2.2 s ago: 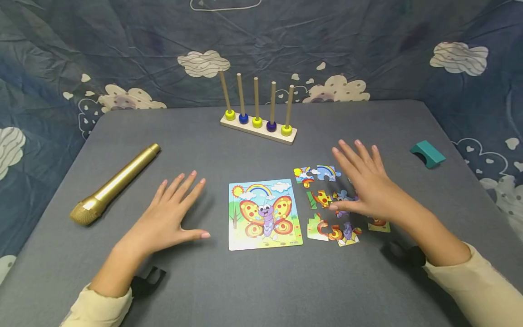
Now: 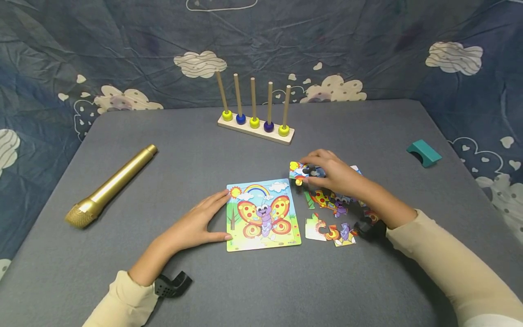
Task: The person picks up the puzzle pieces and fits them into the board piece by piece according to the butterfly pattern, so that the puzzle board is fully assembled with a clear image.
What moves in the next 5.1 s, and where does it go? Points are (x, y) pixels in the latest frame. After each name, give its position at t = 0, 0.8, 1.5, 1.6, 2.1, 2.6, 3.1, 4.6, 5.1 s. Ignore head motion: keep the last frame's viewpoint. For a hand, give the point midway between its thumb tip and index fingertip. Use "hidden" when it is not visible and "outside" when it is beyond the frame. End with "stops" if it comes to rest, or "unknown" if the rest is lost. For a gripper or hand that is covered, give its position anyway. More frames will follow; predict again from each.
sun corner puzzle piece: (299, 172) (251, 204) (239, 194) stops
rainbow puzzle piece: (324, 172) (324, 172) (324, 172) (324, 172) (324, 172) (324, 172) (324, 172) (297, 172) (261, 196)
right hand: (307, 172) (261, 203) (250, 197) (250, 197) (253, 194) (306, 166) (332, 166) (308, 176) (272, 196)

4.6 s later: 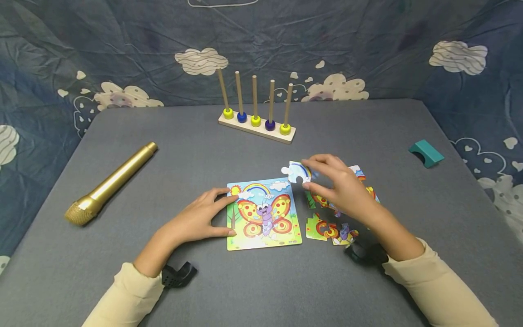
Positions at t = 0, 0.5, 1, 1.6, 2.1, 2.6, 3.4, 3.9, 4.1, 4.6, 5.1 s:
rainbow puzzle piece: (298, 172) (262, 195) (258, 193) stops
cloud corner puzzle piece: (358, 172) (358, 172) (358, 172) (358, 172) (358, 172) (358, 172) (353, 173) (358, 173) (357, 170) (313, 178) (279, 191)
left hand: (245, 213) (247, 210) (253, 209) stops
right hand: (310, 176) (273, 195) (269, 194) (269, 194) (329, 169) (360, 165) (361, 175) (364, 174) (363, 171) (319, 182) (285, 193)

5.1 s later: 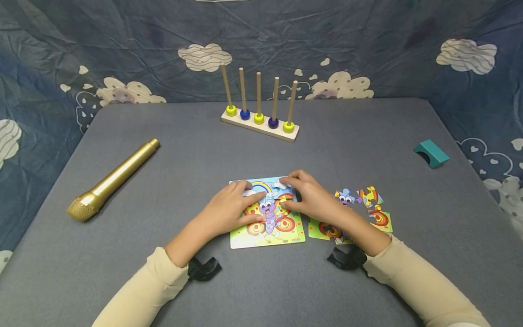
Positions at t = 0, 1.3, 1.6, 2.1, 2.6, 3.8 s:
tree and wing puzzle piece: (322, 197) (322, 197) (322, 197) (322, 197) (321, 198) (249, 209)
left hand: (272, 206) (273, 202) (253, 200) (244, 205) unknown
right hand: (288, 192) (307, 179) (325, 182) (328, 192) (327, 197) (260, 210)

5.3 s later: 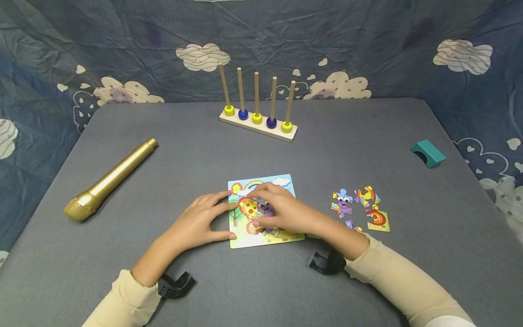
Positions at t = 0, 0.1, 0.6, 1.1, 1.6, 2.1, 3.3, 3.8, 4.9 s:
butterfly face puzzle piece: (343, 203) (343, 203) (343, 203) (343, 203) (342, 202) (339, 203) (266, 209) stops
right hand: (258, 209) (265, 205) (325, 192) (343, 196) (345, 202) (342, 202) (269, 210) (267, 211) (362, 188)

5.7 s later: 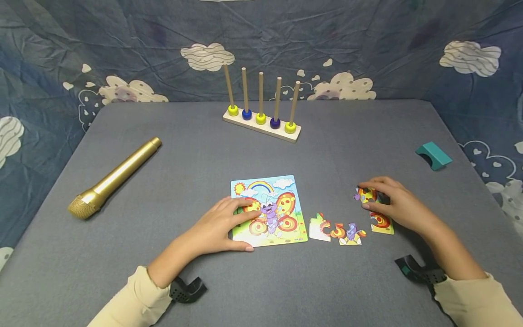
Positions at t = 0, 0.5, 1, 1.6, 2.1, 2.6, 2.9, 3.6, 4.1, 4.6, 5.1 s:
spotted wing puzzle piece: (368, 194) (367, 194) (354, 190) (288, 208) (286, 208) (287, 206) stops
right hand: (367, 197) (366, 197) (353, 192) (287, 208) (283, 210) (284, 210) (289, 207) (327, 213) (326, 223) (326, 226) (319, 222)

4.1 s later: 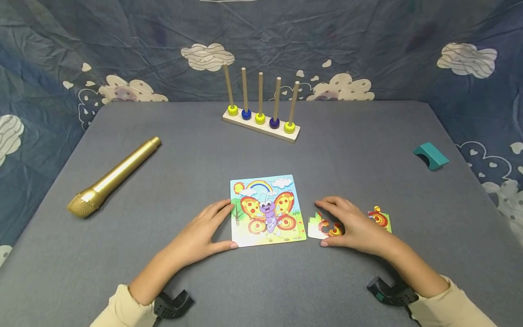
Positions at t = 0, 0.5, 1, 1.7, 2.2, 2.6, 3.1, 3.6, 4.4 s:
grass corner puzzle piece: (318, 227) (319, 226) (312, 223) (253, 227) (249, 230) (246, 232) stops
right hand: (324, 222) (324, 225) (317, 221) (261, 223) (256, 224) (258, 228) (269, 219) (330, 206) (348, 226)

